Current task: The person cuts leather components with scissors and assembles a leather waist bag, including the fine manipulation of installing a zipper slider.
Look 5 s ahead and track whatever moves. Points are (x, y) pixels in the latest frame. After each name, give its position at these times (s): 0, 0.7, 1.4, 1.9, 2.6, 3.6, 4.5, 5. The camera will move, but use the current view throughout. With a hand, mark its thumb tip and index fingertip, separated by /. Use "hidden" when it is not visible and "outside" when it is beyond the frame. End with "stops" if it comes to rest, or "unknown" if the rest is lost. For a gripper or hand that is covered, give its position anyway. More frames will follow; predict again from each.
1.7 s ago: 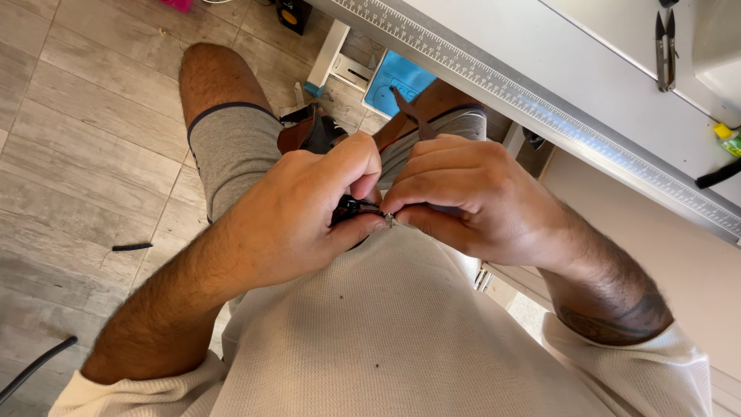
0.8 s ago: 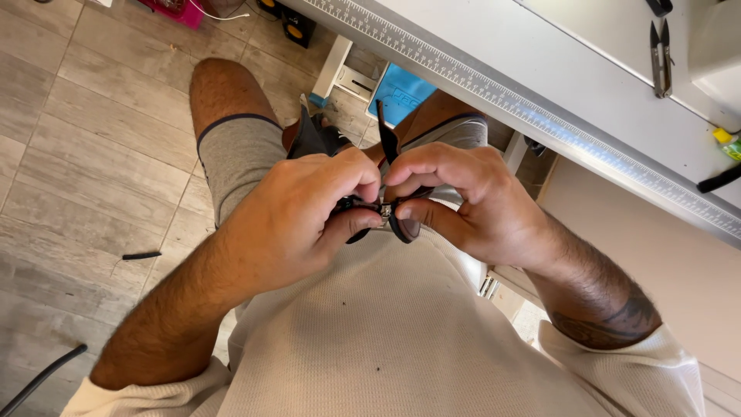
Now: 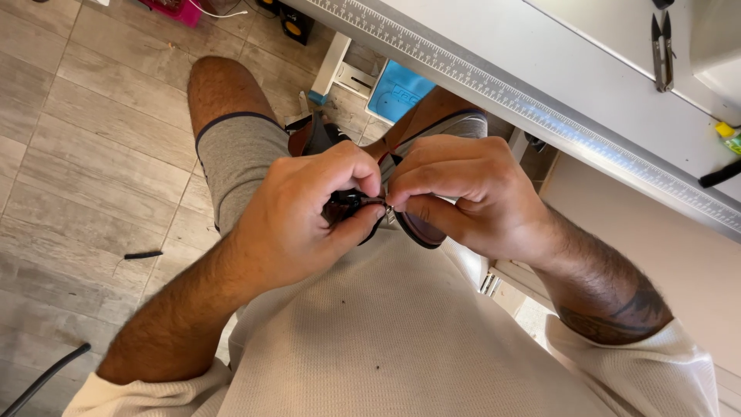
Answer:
brown leather waist bag: (382, 206) (382, 201) (387, 197) (361, 190) (374, 186) (364, 191) (321, 170) (344, 138)
silver metal zipper slider: (388, 208) (391, 204) hidden hidden hidden (363, 201) (383, 205) (393, 155)
left hand: (380, 204)/(372, 195) (377, 194)/(375, 186) (395, 180)/(361, 202) (373, 143)/(340, 182) (379, 170)/(350, 194) (375, 169)/(350, 191) (294, 110)/(302, 140) (354, 196)/(350, 184)
right hand: (391, 203)/(390, 204) (393, 198)/(387, 198) (377, 185)/(390, 153) (366, 181)/(370, 189) (389, 203)/(379, 207) (380, 212)/(369, 211) (389, 219)/(379, 211) (397, 154)/(405, 156)

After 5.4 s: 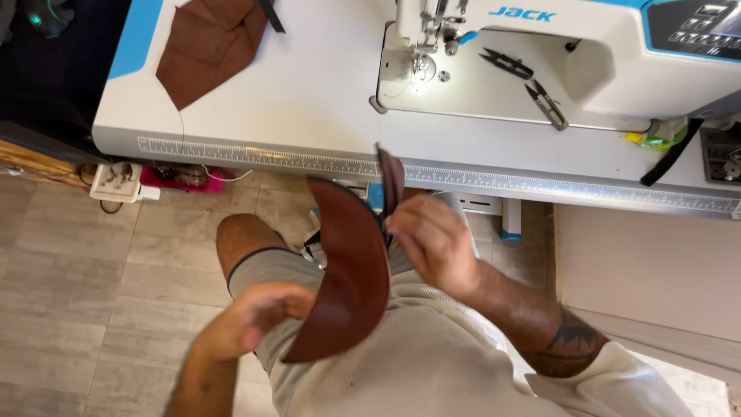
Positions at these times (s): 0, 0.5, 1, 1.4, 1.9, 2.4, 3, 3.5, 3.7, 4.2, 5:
brown leather waist bag: (353, 255) (355, 218) (363, 259) (375, 277) (377, 282) (375, 267) (363, 242) (349, 246) (347, 242) (338, 241) (342, 299)
silver metal zipper slider: (388, 225) (375, 236) (372, 211) (382, 192) hidden hidden hidden hidden hidden hidden hidden
left hand: (263, 340)/(312, 303) (379, 258)/(364, 217) (395, 289)/(385, 244) (385, 316)/(390, 285) (388, 323)/(383, 299) (302, 327)/(324, 287) (294, 241)/(284, 212) (263, 232)/(260, 211) (264, 224)/(261, 206) (271, 232)/(253, 178) (338, 275)/(347, 205)
right hand: (393, 224)/(392, 221) (377, 238)/(378, 238) (374, 210)/(381, 213) (389, 181)/(388, 191) (389, 208)/(382, 216) (447, 187)/(435, 192) (455, 188)/(444, 188) (441, 200)/(429, 194) (432, 190)/(421, 184) (420, 193)/(412, 189) (348, 263)/(349, 265)

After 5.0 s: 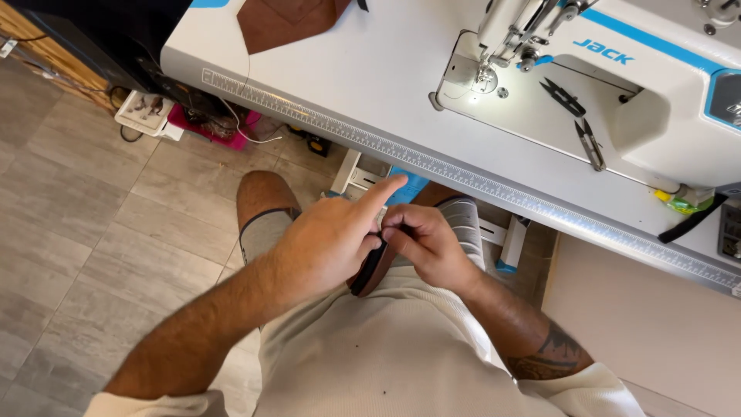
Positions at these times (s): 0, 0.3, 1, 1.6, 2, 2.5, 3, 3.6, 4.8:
brown leather waist bag: (370, 264) (369, 264) (360, 266) (359, 260) (361, 254) (355, 255) (355, 256) (363, 251) (365, 255)
silver metal zipper slider: hidden hidden (399, 252) (397, 243) (379, 233) (368, 242) (367, 242) (375, 245) (362, 244)
left hand: (372, 242)/(401, 178) (366, 248)/(389, 191) (375, 269)/(376, 263) (366, 254)/(362, 239) (365, 243)/(364, 224) (367, 246)/(363, 228) (367, 246)/(363, 230) (372, 241)/(363, 239) (357, 236)/(351, 231)
right hand: (384, 233)/(383, 236) (405, 228)/(392, 227) (402, 260)/(396, 246) (393, 253)/(390, 235) (385, 244)/(379, 236) (365, 240)/(367, 238) (368, 242)/(368, 243) (384, 240)/(384, 229) (375, 249)/(397, 228)

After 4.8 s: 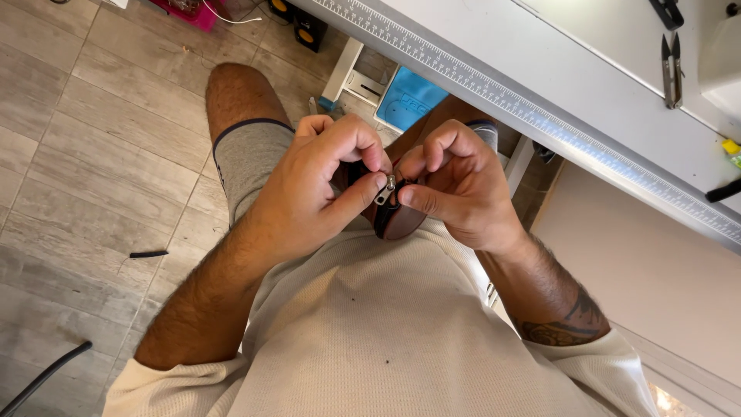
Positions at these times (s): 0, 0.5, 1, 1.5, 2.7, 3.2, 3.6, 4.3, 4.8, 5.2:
brown leather waist bag: (388, 203) (385, 199) (382, 197) (382, 201) (376, 194) (382, 196) (382, 192) stops
silver metal zipper slider: (387, 189) (383, 199) (380, 203) (380, 198) (371, 192) (375, 192) (377, 196) (373, 202) (367, 206) (368, 209)
left hand: (380, 176)/(374, 169) (376, 183)/(372, 181) (373, 186)/(372, 185) (377, 182)/(376, 190) (368, 177)/(365, 178) (369, 176)/(369, 180) (374, 183)/(370, 184) (361, 186)/(363, 193) (347, 190)/(361, 195) (345, 193)/(356, 200)
right hand: (400, 194)/(434, 169) (393, 199)/(414, 181) (389, 202)/(422, 181) (393, 199)/(415, 178) (391, 196)/(409, 167) (386, 193)/(391, 183) (385, 195)/(419, 168) (378, 200)/(409, 168) (375, 202)/(406, 170) (374, 203)/(406, 173)

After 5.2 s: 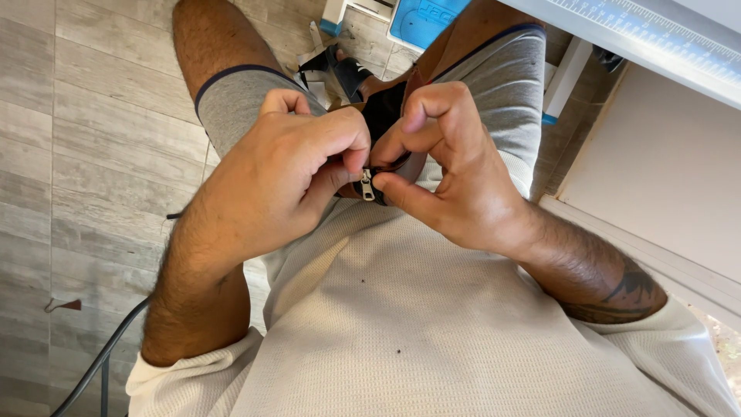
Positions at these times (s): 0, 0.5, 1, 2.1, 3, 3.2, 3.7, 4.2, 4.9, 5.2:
brown leather waist bag: (376, 156) (377, 156) (380, 151) (381, 144) (409, 119) (407, 116) (410, 113) (403, 126) (409, 142) (394, 146)
silver metal zipper slider: (367, 184) (368, 184) (368, 187) (370, 189) (393, 138) (392, 135) (396, 136) (408, 134) (435, 117) (418, 137)
left hand: (338, 164)/(348, 176) (342, 161)/(349, 178) (353, 161)/(356, 177) (343, 163)/(347, 182) (390, 130)/(395, 128) (390, 126)/(393, 129) (393, 131)/(398, 118) (376, 113)/(384, 111) (400, 123)/(403, 133) (399, 137)/(382, 161)
right hand: (375, 174)/(412, 134) (376, 175)/(408, 134) (376, 182)/(404, 130) (375, 182)/(402, 134) (405, 144)/(480, 98) (403, 145)/(490, 94) (407, 140)/(487, 95) (421, 123)/(428, 116) (441, 109)/(445, 91) (424, 130)/(423, 113)

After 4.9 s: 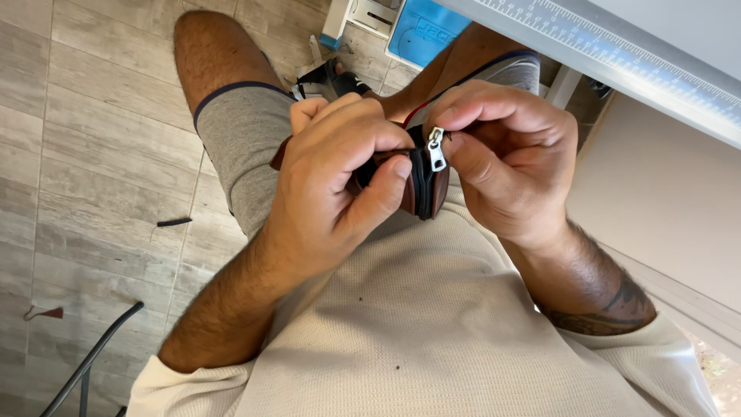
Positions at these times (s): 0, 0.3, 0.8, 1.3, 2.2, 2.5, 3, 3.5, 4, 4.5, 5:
brown leather waist bag: (411, 174) (396, 176) (369, 166) (365, 153) (370, 134) (374, 155) (364, 149) (372, 153) (380, 134) (378, 125) (377, 100)
silver metal zipper slider: (437, 148) (420, 168) (396, 179) (389, 184) (388, 185) (392, 180) (387, 188) (385, 186) (385, 172) (386, 173) (389, 143)
left hand: (406, 160)/(405, 164) (402, 168)/(385, 190) (374, 179)/(355, 192) (376, 180)/(357, 191) (382, 170)/(367, 186) (383, 179)/(367, 190) (380, 192)/(356, 201) (383, 177)/(366, 190) (382, 154)/(368, 168) (384, 150)/(370, 168) (372, 144)/(370, 152)
right hand: (443, 142)/(447, 125) (426, 161)/(425, 144) (400, 171)/(395, 161) (388, 177)/(383, 169) (386, 168)/(386, 169) (390, 164)/(390, 164) (385, 174)/(379, 174) (384, 171)/(387, 171) (389, 161)/(385, 157) (384, 156)/(387, 166) (387, 164)/(397, 128)

